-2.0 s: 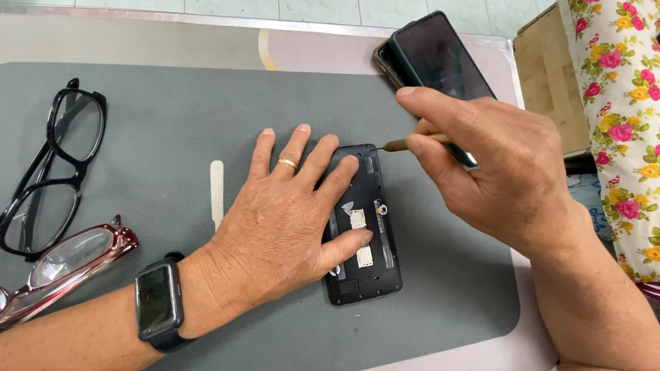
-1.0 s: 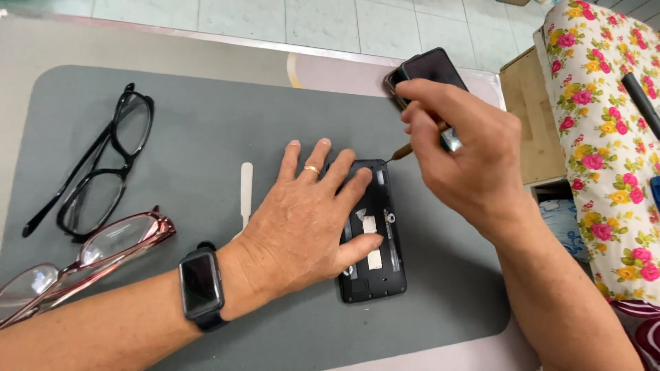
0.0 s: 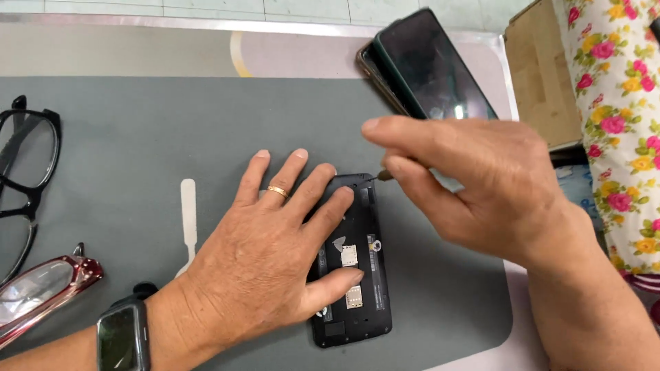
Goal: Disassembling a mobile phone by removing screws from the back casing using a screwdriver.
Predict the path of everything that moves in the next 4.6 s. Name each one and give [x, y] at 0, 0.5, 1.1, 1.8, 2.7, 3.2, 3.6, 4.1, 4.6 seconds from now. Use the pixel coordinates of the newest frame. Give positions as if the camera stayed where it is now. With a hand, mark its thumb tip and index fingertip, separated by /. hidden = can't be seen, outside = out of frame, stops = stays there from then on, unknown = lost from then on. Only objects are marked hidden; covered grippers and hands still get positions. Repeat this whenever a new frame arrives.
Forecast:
small brass-colored precision screwdriver: [392, 173] [417, 160] [389, 178] [393, 183] [395, 176] [386, 180] [397, 178] [417, 166] [386, 180]
left hand: [359, 271]/[343, 194] [384, 355]/[393, 338] [382, 348]/[388, 336] outside/[391, 325] outside/[383, 319] outside/[384, 319] outside/[383, 318] outside/[385, 319] outside/[382, 319]
right hand: [392, 153]/[374, 131] [398, 155]/[381, 118] [381, 149]/[380, 126] [423, 177]/[361, 169] [401, 138]/[383, 128] [381, 155]/[372, 136] [412, 144]/[375, 151] [412, 160]/[374, 126] [398, 163]/[371, 145]

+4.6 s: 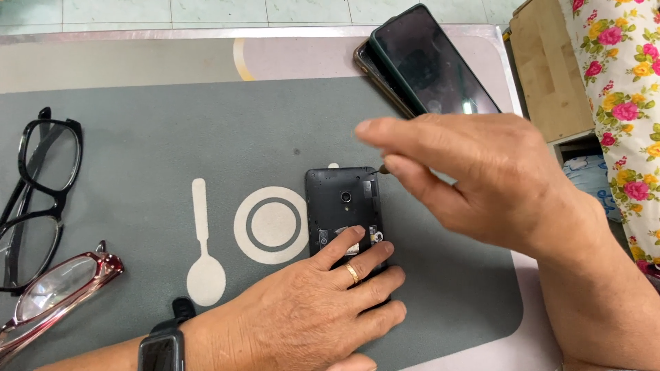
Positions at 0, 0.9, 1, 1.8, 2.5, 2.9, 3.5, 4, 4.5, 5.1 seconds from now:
small brass-colored precision screwdriver: [386, 169] [417, 151] [392, 165] [392, 166] [390, 168] [388, 167] [389, 167] [388, 170] [386, 173] [391, 166]
right hand: [396, 151]/[369, 136] [398, 143]/[378, 116] [406, 155]/[365, 139] [417, 142]/[372, 145] [393, 145]/[378, 128] [398, 142]/[375, 134] [411, 130]/[374, 133] [417, 164]/[357, 173] [418, 162]/[361, 164] [392, 135]/[384, 117]

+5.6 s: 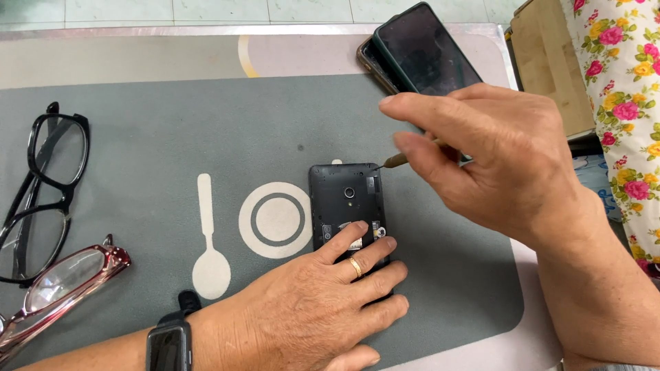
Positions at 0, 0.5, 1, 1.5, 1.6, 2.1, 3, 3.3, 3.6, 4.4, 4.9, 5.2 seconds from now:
small brass-colored precision screwdriver: [399, 159] [389, 168] [388, 165] [408, 156] [389, 165] [414, 157] [391, 164] [386, 166] [389, 168] stops
right hand: [402, 126]/[394, 110] [424, 157]/[360, 155] [403, 146]/[373, 138] [389, 148]/[372, 123] [414, 150]/[363, 129] [401, 146]/[436, 158] [392, 132]/[389, 133] [387, 144]/[373, 128] [408, 157]/[368, 154] [399, 141]/[388, 125] [393, 141]/[397, 123] [400, 137]/[388, 127]

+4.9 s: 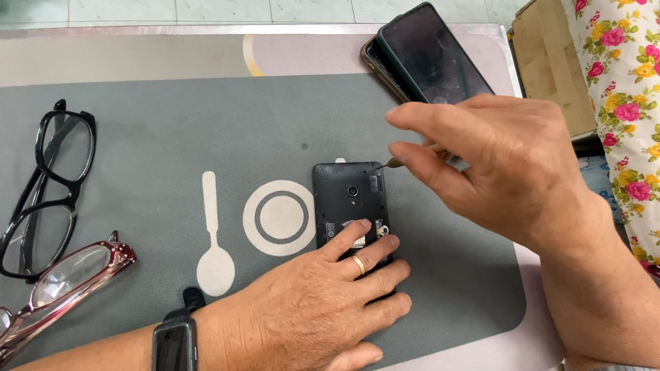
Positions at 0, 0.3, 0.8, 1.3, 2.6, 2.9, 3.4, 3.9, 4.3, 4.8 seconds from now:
small brass-colored precision screwdriver: [397, 162] [395, 163] [391, 166] [406, 161] [413, 155] [406, 159] [390, 163] stops
right hand: [396, 140]/[400, 122] [403, 136]/[391, 125] [398, 137]/[384, 136] [399, 155]/[379, 126] [412, 154]/[381, 126] [395, 141]/[390, 122] [396, 142]/[382, 126] [421, 146]/[379, 133] [398, 139]/[391, 122] [401, 137]/[389, 122]

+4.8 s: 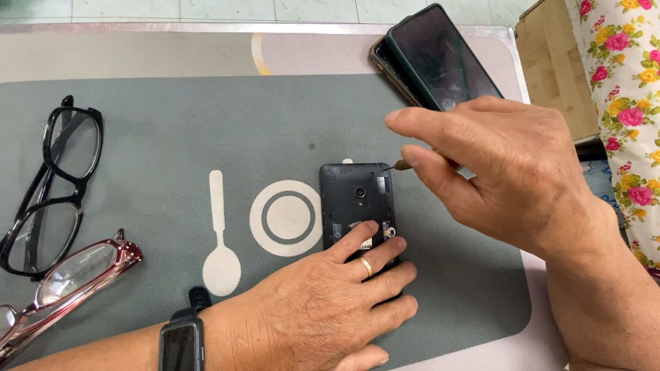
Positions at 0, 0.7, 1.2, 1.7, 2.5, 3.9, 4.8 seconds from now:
small brass-colored precision screwdriver: [403, 164] [404, 165] [403, 165] [429, 159] [399, 172] [396, 172] [409, 168]
right hand: [411, 139]/[399, 123] [409, 140]/[403, 126] [417, 138]/[396, 129] [403, 147]/[401, 132] [412, 138]/[397, 147] [429, 156]/[383, 148] [407, 164]/[382, 140]

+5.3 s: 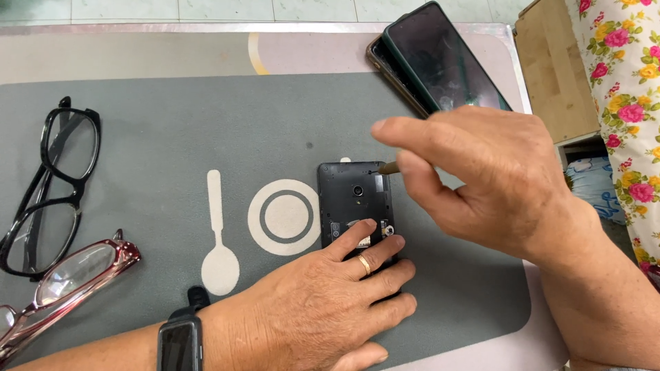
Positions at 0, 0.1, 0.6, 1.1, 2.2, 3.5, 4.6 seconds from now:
right hand: [418, 140]/[385, 134] [419, 155]/[373, 135] [424, 168]/[370, 166] [405, 161]/[377, 155] [429, 168]/[370, 168] [402, 154]/[386, 142] [400, 152]/[382, 144]

